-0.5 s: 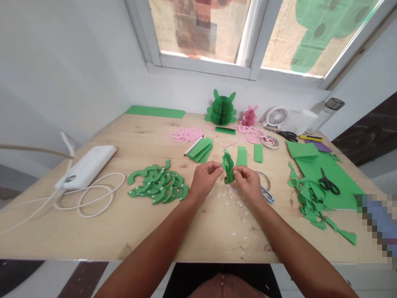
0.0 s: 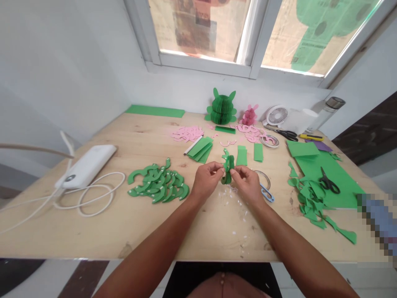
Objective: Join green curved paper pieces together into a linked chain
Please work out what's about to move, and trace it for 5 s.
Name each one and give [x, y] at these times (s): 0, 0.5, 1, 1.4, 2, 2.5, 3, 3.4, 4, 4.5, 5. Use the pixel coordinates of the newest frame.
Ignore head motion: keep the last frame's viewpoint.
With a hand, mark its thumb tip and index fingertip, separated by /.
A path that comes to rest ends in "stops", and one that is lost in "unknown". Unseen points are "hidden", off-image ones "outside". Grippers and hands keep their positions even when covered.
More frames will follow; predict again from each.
left hand: [226, 170]/[227, 170] [227, 171]/[227, 171] [226, 169]/[225, 171] [225, 169]/[224, 169] [227, 180]/[228, 154] [227, 172]/[231, 170] [226, 171]/[228, 172] [226, 171]/[229, 171] [225, 171]/[229, 172] [225, 172]/[228, 174] [224, 173]/[227, 176]

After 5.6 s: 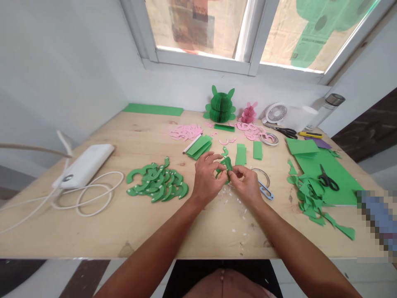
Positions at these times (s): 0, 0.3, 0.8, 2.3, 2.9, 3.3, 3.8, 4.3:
linked green curved paper pieces: [226, 167] [228, 170] [229, 169] [228, 164] [230, 163] stops
left hand: [222, 172]/[226, 174] [219, 164]/[221, 165] [216, 162]/[217, 161] [228, 173]/[221, 154] [228, 172]/[223, 154] [229, 173]/[231, 173] stops
right hand: [231, 173]/[228, 176] [232, 171]/[231, 174] [233, 168]/[234, 172] [230, 170]/[231, 175] [230, 171]/[232, 176] [235, 166]/[235, 171] [234, 167]/[234, 172] [231, 169]/[232, 173]

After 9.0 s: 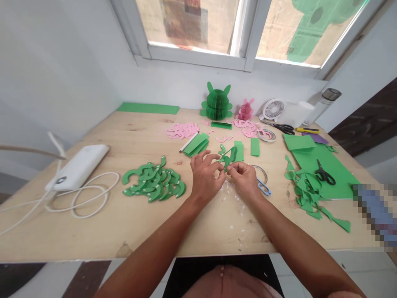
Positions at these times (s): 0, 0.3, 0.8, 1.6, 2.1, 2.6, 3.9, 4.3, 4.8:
left hand: [222, 170]/[224, 173] [222, 170]/[225, 171] [223, 170]/[224, 172] [223, 170]/[224, 172] [221, 170]/[224, 172] [222, 170]/[225, 171] [225, 174]/[225, 181] [223, 170]/[228, 175] [220, 161]/[221, 159]

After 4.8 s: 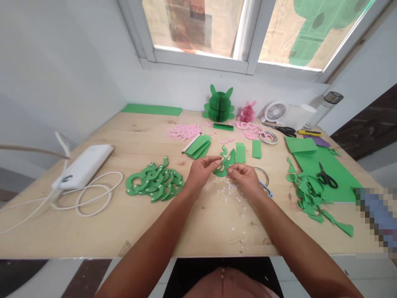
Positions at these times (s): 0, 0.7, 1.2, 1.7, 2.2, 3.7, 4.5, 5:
linked green curved paper pieces: [226, 165] [223, 169] [223, 168] [224, 168] [224, 170] [227, 177] [233, 166] [233, 166]
left hand: [223, 162]/[223, 160] [224, 167]/[220, 165] [223, 167]/[219, 164] [224, 166]/[223, 164] [225, 167]/[223, 167] [229, 173]/[227, 174] [227, 174]/[228, 167] [228, 175]/[228, 168]
right hand: [227, 169]/[229, 173] [225, 174]/[225, 177] [225, 172]/[226, 177] [224, 175]/[229, 178] [227, 170]/[228, 173] [238, 161]/[236, 174] [237, 162]/[241, 168] [239, 160]/[239, 169]

